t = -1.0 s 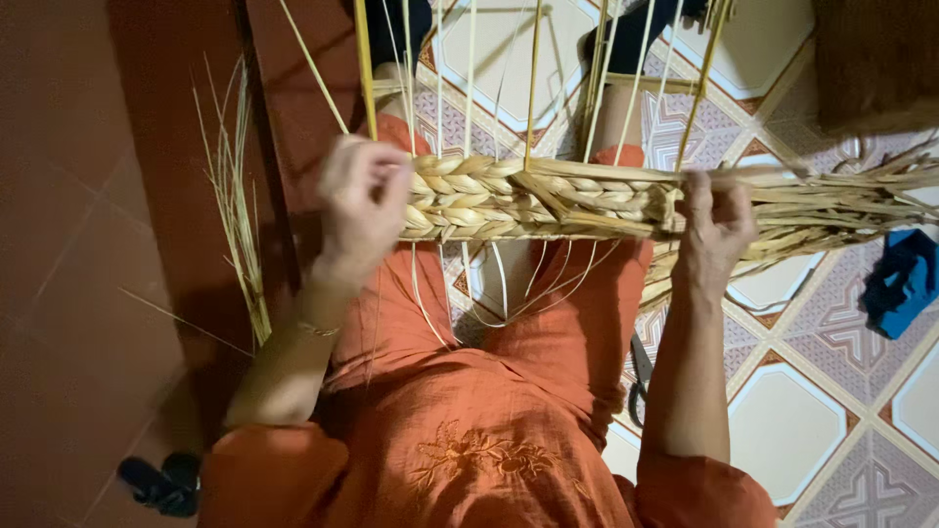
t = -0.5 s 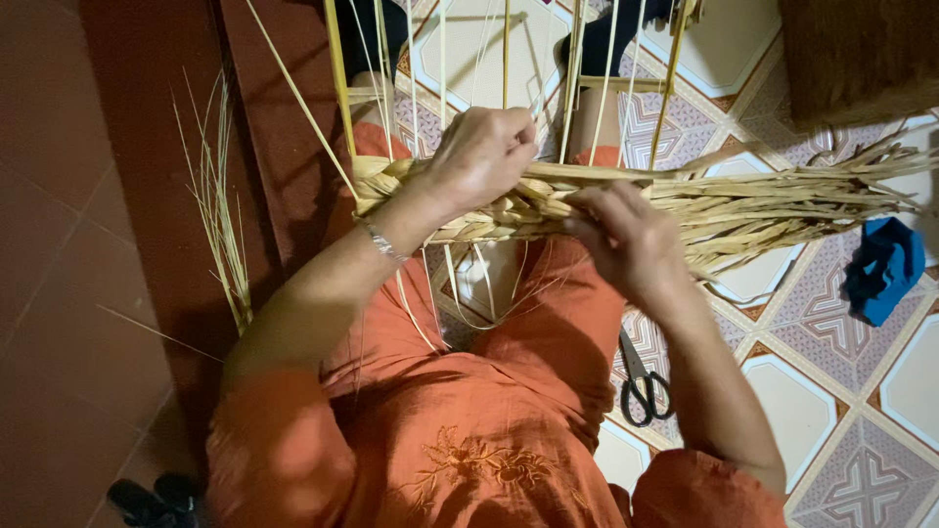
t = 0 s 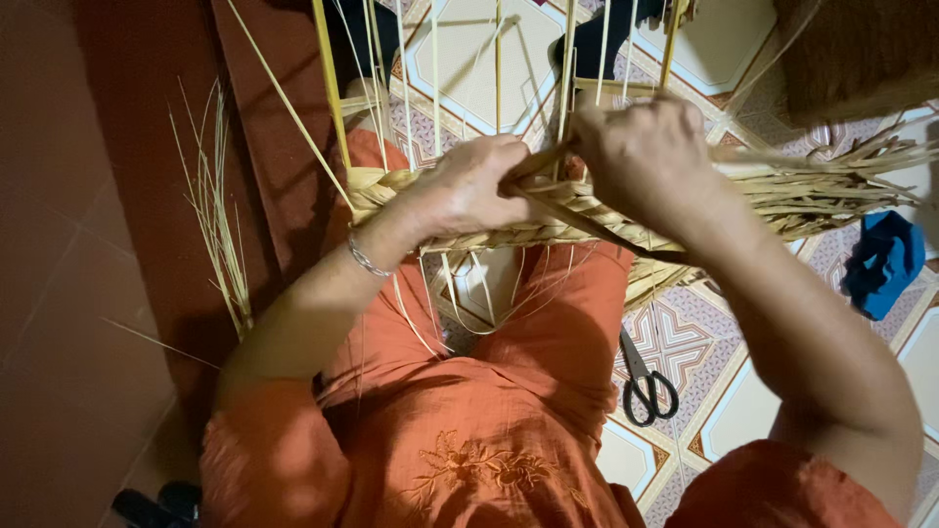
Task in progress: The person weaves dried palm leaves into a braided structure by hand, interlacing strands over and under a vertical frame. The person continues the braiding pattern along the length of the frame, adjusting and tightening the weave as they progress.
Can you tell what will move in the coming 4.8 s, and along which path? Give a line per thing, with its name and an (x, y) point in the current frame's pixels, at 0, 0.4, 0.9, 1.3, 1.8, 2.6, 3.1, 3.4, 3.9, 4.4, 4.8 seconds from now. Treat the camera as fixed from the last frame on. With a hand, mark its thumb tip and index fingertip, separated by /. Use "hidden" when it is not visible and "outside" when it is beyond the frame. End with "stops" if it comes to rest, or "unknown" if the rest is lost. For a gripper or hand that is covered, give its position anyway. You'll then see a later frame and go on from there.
left hand: (533, 213)/(510, 194) (531, 179)/(545, 159) (538, 187)/(536, 176) (525, 123)/(518, 134) (525, 140)/(529, 141) (553, 163)/(552, 163) (555, 138)/(551, 122) (539, 136)/(553, 131) (559, 184)/(580, 158) (584, 198)/(579, 187) (598, 176)/(579, 174)
right hand: (573, 149)/(593, 136) (581, 172)/(584, 164) (568, 172)/(591, 172) (576, 185)/(599, 199) (591, 198)/(604, 187) (597, 160)/(616, 157) (603, 176)/(605, 190) (644, 186)/(636, 205) (637, 147)/(642, 135) (634, 163)/(633, 167) (599, 171)/(645, 163)

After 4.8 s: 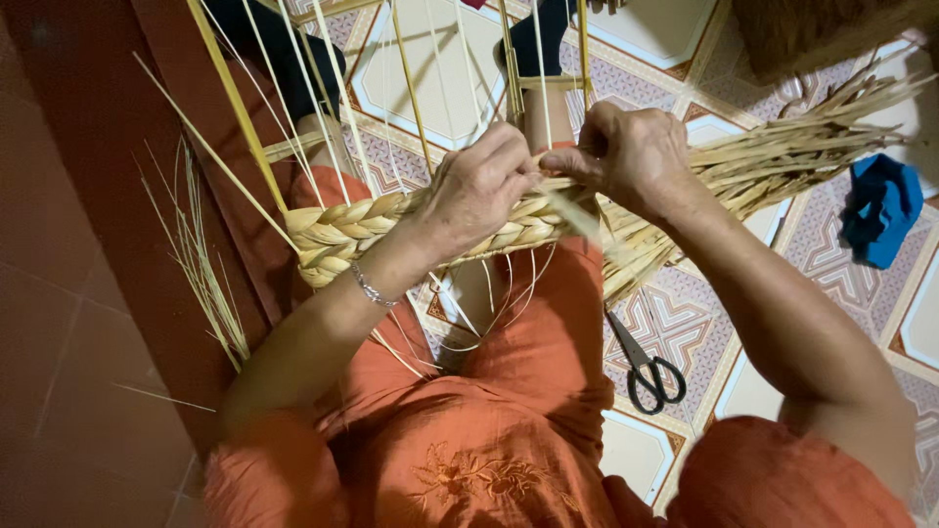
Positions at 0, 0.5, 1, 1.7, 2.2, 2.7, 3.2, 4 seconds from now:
basket frame with braided palm weave: (443, 224) (439, 230) (444, 223) (440, 214) (428, 222) (426, 220) (424, 218) (432, 224)
single dried palm leaf strip: hidden hidden hidden (614, 181) (512, 172) (540, 165) (584, 158) (599, 155)
left hand: (541, 173)/(523, 174) (490, 123)/(492, 127) (509, 145)/(499, 138) (503, 176)/(497, 170) (492, 203)/(488, 200) (500, 149)/(484, 108) (500, 153)/(519, 150) (550, 147)/(538, 164)
right hand: (550, 164)/(596, 149) (663, 137)/(656, 145) (584, 186)/(581, 180) (619, 146)/(615, 142) (525, 169)/(532, 158) (538, 180)/(553, 161) (595, 157)/(602, 153) (599, 104)/(596, 94)

